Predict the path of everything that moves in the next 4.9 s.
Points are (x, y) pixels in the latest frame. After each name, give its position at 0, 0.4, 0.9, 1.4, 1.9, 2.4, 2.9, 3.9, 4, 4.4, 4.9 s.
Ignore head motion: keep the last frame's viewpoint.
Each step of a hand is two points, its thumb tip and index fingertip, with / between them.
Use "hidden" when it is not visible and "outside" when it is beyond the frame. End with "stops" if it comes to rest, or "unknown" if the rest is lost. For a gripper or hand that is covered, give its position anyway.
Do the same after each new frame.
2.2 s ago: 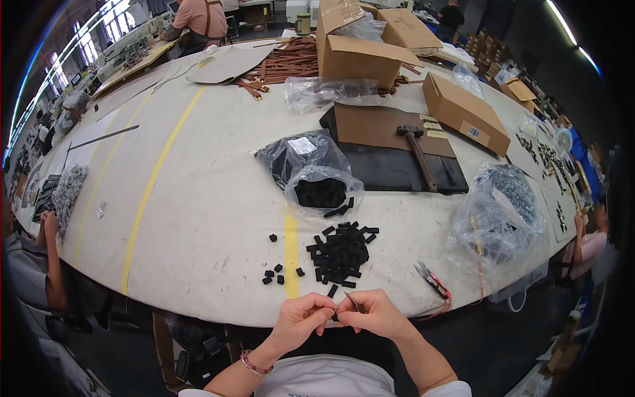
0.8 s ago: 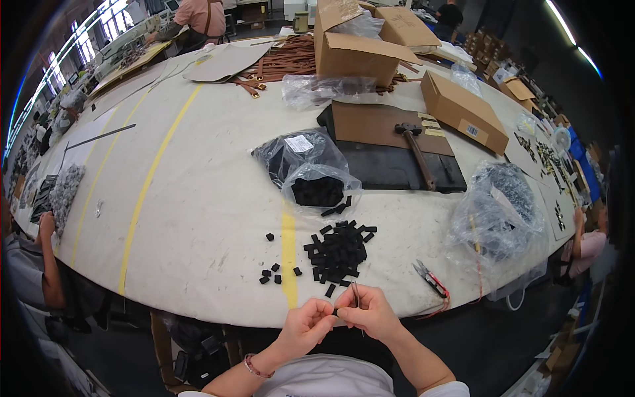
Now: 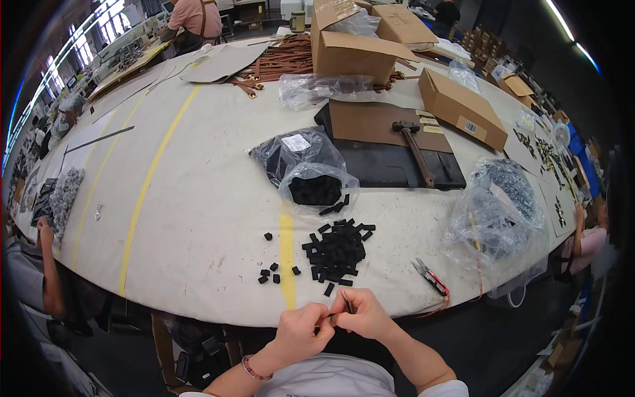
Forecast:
metal tweezers: (348, 304) (335, 306) (329, 317) (329, 320) (327, 304) (335, 303) (356, 283) (348, 303) (353, 299) (351, 302) (346, 319)
small black fabric loop: (330, 316) (317, 307) (318, 314) (321, 317) (321, 304) (324, 305) (305, 291) (272, 263) stops
small black fabric loop: (345, 282) (345, 282) (345, 282) (345, 282) (345, 282) (345, 282) (346, 283) (332, 313) (334, 306) (336, 308) (332, 312)
left hand: (328, 320)/(324, 318) (313, 306)/(312, 301) (315, 312)/(321, 309) (317, 314)/(324, 311) (314, 308)/(317, 303) (314, 302)/(328, 314) (292, 277)/(288, 269) (328, 311)/(329, 309) (326, 305)/(328, 304) (332, 315)/(328, 315) (329, 313)/(330, 312)
right hand: (334, 320)/(336, 317) (338, 313)/(335, 308) (333, 321)/(331, 321) (335, 326)/(336, 322) (331, 309)/(338, 309) (337, 305)/(340, 299) (354, 289)/(358, 279) (339, 314)/(339, 314) (340, 309)/(340, 309) (342, 308)/(343, 307) (339, 314)/(342, 311)

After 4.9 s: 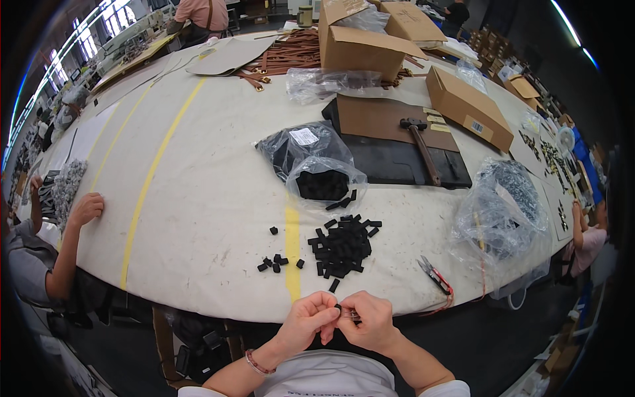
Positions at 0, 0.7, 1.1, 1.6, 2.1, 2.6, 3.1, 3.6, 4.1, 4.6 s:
metal tweezers: (351, 316) (358, 301) (350, 306) (336, 302) (339, 310) (328, 297) (341, 296) (343, 294) (342, 291) (345, 285)
small black fabric loop: (337, 309) (342, 320) (337, 310) (325, 300) (325, 307) (320, 295) (332, 297) (313, 288) hidden hidden
left hand: (335, 309)/(335, 308) (338, 323)/(337, 316) (335, 307)/(334, 306) (321, 298)/(326, 296) (319, 306)/(328, 302) (312, 299)/(316, 290) (318, 295)/(335, 312) (302, 288)/(312, 297) (274, 281)/(290, 283) (310, 289)/(306, 272)
right hand: (345, 310)/(347, 307) (345, 319)/(346, 311) (342, 306)/(346, 304) (340, 308)/(338, 307) (338, 316)/(333, 313) (334, 302)/(336, 299) (342, 299)/(345, 290) (341, 301)/(346, 291) (337, 295)/(342, 283) (344, 289)/(349, 281)

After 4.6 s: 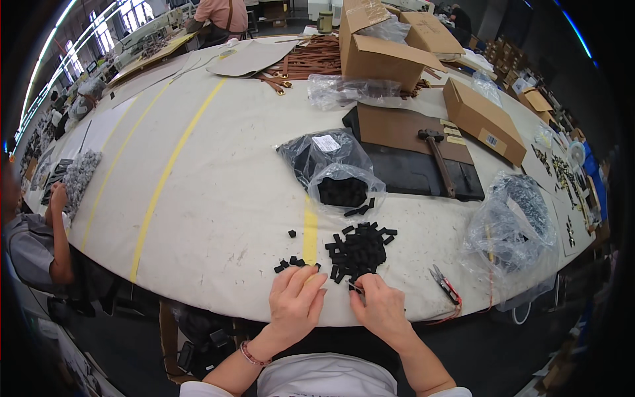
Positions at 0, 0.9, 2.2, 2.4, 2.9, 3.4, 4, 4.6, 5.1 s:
metal tweezers: (357, 290) (367, 288) (363, 297) (362, 299) (348, 316) (370, 293) (366, 301) (345, 305) (345, 312)
small black fabric loop: (354, 288) (353, 285) (348, 294) (349, 298) (347, 305) (352, 305) (349, 313) (336, 299) (332, 302)
left hand: (324, 293)/(321, 275) (333, 296)/(335, 288) (341, 302)/(341, 295) (344, 307)/(338, 303) (342, 302)/(341, 303) (348, 311)/(347, 309) (343, 316)/(343, 309) (329, 300)/(335, 296) (325, 302)/(332, 299)
right hand: (357, 294)/(361, 287) (364, 292)/(367, 288) (353, 298)/(353, 294) (354, 297)/(355, 295) (354, 310)/(353, 303) (354, 301)/(353, 296) (352, 314)/(355, 311) (352, 309)/(345, 308) (349, 316)/(342, 309)

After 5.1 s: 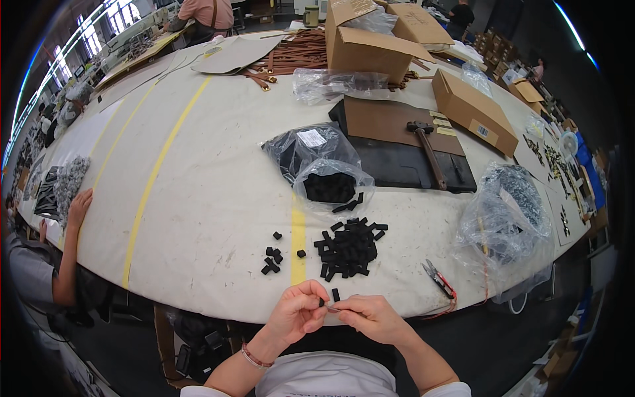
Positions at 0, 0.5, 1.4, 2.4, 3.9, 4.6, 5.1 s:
metal tweezers: (336, 311) (342, 313) (343, 293) (343, 295) (363, 294) (360, 296) (344, 311)
small black fabric loop: (321, 303) (324, 310) (333, 296) (310, 241) stops
small black fabric loop: (335, 295) (335, 295) hidden (337, 294) (341, 296) (338, 298) (333, 309)
left hand: (316, 302)/(323, 299) (320, 307)/(327, 304) (312, 293)/(322, 298) (286, 281)/(302, 285) (341, 299)/(337, 295) (332, 307)/(333, 301) (329, 302)/(329, 309)
right hand: (341, 314)/(334, 308) (344, 318)/(335, 312) (348, 298)/(349, 288) (340, 300)/(347, 291) (353, 292)/(356, 294) (345, 297)/(345, 297) (340, 308)/(339, 304)

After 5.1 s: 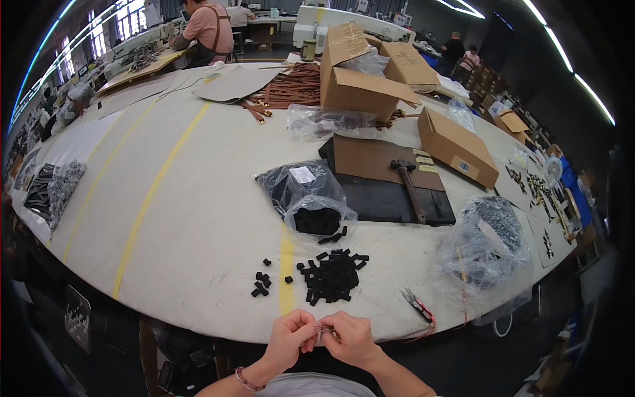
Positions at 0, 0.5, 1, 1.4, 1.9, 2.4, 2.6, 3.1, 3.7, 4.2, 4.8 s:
metal tweezers: (329, 331) (320, 330) (340, 319) (341, 316) (339, 325) (337, 323) (333, 327) (329, 322) (315, 320) (318, 334) (318, 343)
small black fabric loop: (319, 327) (319, 327) (319, 327) (322, 334) (322, 342) (324, 336) (321, 333) (314, 326) (307, 318) (311, 332) (312, 340)
left hand: (315, 322)/(315, 328) (314, 322)/(313, 324) (317, 327)/(315, 328) (320, 335)/(320, 332) (318, 340)/(319, 339) (320, 337)/(320, 334) (321, 340)/(323, 337) (318, 326)/(319, 322) (302, 318)/(308, 312) (304, 331)/(315, 329) (308, 335)/(317, 336)
right hand: (325, 328)/(325, 324) (323, 327)/(323, 323) (322, 328)/(325, 325) (325, 329)/(323, 325) (326, 342)/(327, 338) (324, 339)/(331, 337) (324, 340)/(332, 337) (323, 327)/(327, 323) (321, 325)/(320, 322) (326, 339)/(322, 336) (328, 345)/(327, 344)

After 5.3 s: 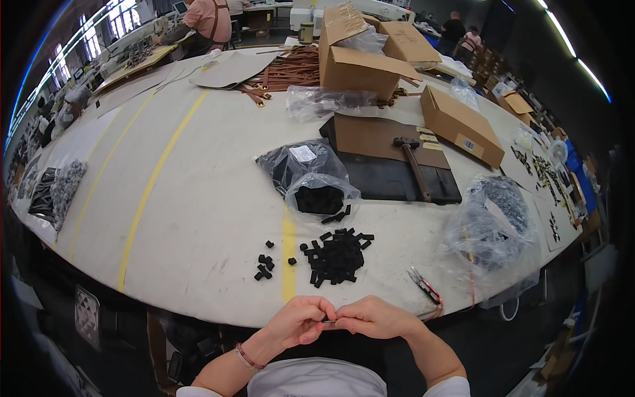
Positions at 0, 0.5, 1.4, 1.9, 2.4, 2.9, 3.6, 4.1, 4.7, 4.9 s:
metal tweezers: (330, 322) (329, 302) (332, 302) (361, 281) (364, 287) (344, 304) (346, 304) (336, 302) (349, 309) (354, 310)
small black fabric loop: (324, 319) (319, 300) (319, 303) (264, 268) stops
small black fabric loop: hidden hidden hidden (352, 279) (349, 291) (325, 304) (330, 305) (326, 300) (344, 303) (349, 298)
left hand: (321, 315)/(330, 316) (320, 305)/(327, 300) (310, 301)/(318, 310) (260, 276)/(272, 284) (318, 295)/(326, 293) (320, 298)/(321, 303) (325, 303)/(324, 303) (323, 306)/(319, 304) (341, 301)/(340, 308) (344, 300)/(343, 307)
right hand: (341, 325)/(342, 327) (337, 307)/(340, 305) (329, 306)/(334, 295) (357, 285)/(363, 277) (358, 294)/(361, 294) (333, 309)/(328, 295) (335, 308)/(334, 307) (333, 303)/(336, 299) (349, 309)/(353, 305) (354, 310)/(357, 306)

